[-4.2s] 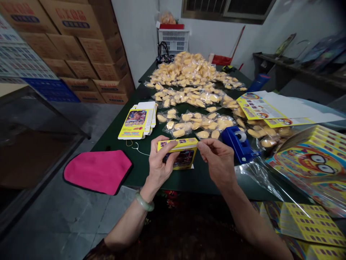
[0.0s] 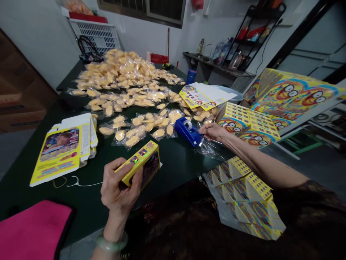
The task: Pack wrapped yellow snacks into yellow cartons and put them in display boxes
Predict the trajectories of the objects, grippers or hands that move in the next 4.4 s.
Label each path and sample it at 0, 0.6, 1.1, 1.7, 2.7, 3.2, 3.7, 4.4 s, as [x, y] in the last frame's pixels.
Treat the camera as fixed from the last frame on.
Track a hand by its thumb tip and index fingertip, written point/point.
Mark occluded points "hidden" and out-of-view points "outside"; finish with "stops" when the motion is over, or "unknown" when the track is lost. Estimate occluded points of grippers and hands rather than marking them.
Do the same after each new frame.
small yellow printed carton: [142, 165] [142, 165] [141, 166] [142, 166] [144, 168] [136, 184] [99, 191] [111, 163]
bunch of wrapped yellow snacks: hidden hidden hidden hidden hidden [150, 127] [150, 127] [142, 111]
left hand: [139, 168]/[133, 165] [139, 168]/[131, 164] [141, 164]/[131, 166] [144, 166]/[136, 171] [136, 173]/[142, 154] [106, 169]/[109, 169] [121, 196]/[70, 184] [127, 172]/[103, 148]
right hand: [198, 131]/[200, 131] [205, 140]/[206, 144] [200, 149]/[201, 153] [144, 167]/[152, 174] [149, 179]/[156, 185] [158, 188]/[147, 176] [134, 152]/[124, 138] [138, 104]/[139, 101]

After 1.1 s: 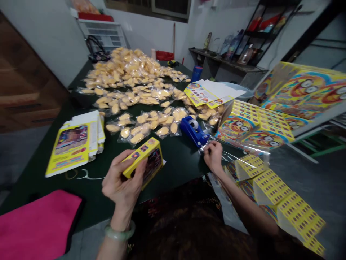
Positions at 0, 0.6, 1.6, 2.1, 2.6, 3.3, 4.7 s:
small yellow printed carton: [144, 163] [145, 163] [147, 166] [139, 181] [105, 185] [117, 159] [139, 149]
bunch of wrapped yellow snacks: hidden hidden hidden [154, 125] [154, 125] [147, 109] [155, 125]
left hand: [144, 161]/[135, 163] [147, 163]/[139, 168] [140, 170]/[146, 152] [112, 164]/[115, 165] [125, 191]/[79, 177] [132, 168]/[109, 144] [156, 152]/[143, 129]
right hand: [205, 148]/[206, 152] [147, 164]/[154, 172] [152, 176]/[159, 182] [161, 185]/[150, 173] [138, 149]/[129, 135] [143, 102]/[144, 99] [156, 125]/[160, 125]

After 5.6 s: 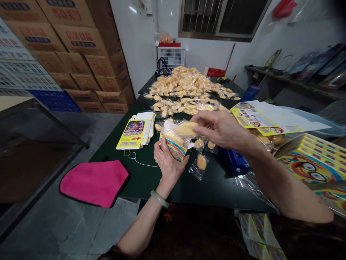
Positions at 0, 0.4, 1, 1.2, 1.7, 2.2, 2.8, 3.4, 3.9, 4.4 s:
small yellow printed carton: [174, 147] [172, 146] [172, 147] [175, 148] [170, 149] [171, 149] [176, 150] [178, 151] [177, 156] [171, 161]
bunch of wrapped yellow snacks: [181, 131] [172, 139] [170, 137] [175, 138] hidden hidden hidden hidden hidden hidden
wrapped yellow snack packet: [201, 164] [201, 164] [201, 164] [201, 164] [199, 163] [198, 162] [201, 167] [186, 144] [173, 142] hidden
left hand: [186, 155]/[161, 136] [186, 156]/[158, 138] [183, 157]/[158, 138] [184, 157]/[161, 138] [179, 156]/[156, 141] [185, 159]/[156, 141] [184, 161]/[162, 144] [186, 161]/[168, 143] [186, 162]/[165, 144] [161, 140]/[157, 134]
right hand: [195, 126]/[193, 127] [181, 142]/[180, 142] [178, 138]/[180, 143] [185, 140]/[188, 143] [173, 153]/[172, 151] [199, 160]/[205, 162] [198, 165]/[203, 162] [183, 141]/[181, 139] [171, 140]/[172, 140] [183, 144]/[172, 144]

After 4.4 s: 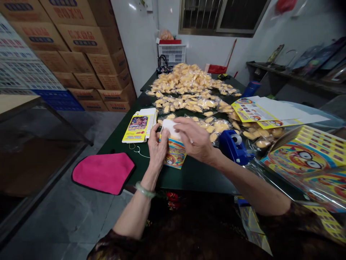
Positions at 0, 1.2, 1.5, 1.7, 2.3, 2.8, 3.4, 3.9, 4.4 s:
left hand: [165, 131]/[160, 127] [160, 141]/[169, 139] [169, 141]/[169, 136] [169, 139]/[169, 140] [167, 150]/[171, 148] [175, 151]/[176, 147] [175, 147]/[172, 142] stops
right hand: [185, 133]/[175, 133] [192, 137]/[185, 139] [186, 140]/[185, 140] [188, 140]/[185, 140] [191, 147]/[185, 145] [188, 152]/[185, 148] [251, 150]/[252, 154] [245, 150]/[247, 150] [244, 153]/[250, 160]

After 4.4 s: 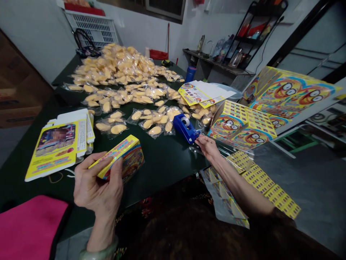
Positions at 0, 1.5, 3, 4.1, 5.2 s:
small yellow printed carton: [121, 160] [124, 158] [240, 129] [265, 94] [229, 118]
left hand: [120, 161]/[112, 158] [119, 168]/[122, 157] [170, 147]/[168, 140] [226, 121]/[233, 115] [229, 123]/[225, 98]
right hand: [196, 136]/[201, 140] [117, 164]/[132, 171] [248, 115]/[252, 107] [290, 76]/[289, 78] [233, 119]/[232, 99]

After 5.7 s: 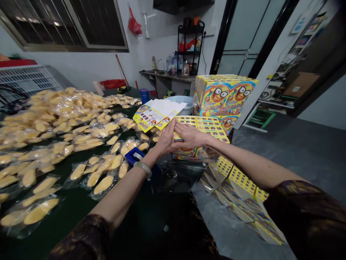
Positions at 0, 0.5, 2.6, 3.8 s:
filled cartoon display box: [199, 137] [199, 138] [214, 59] [214, 59]
left hand: [185, 144]/[177, 119] [184, 142]/[176, 125] [138, 99]/[130, 82] unknown
right hand: [171, 152]/[169, 127] [232, 119]/[220, 118] [205, 115]/[202, 106] [144, 116]/[147, 115]

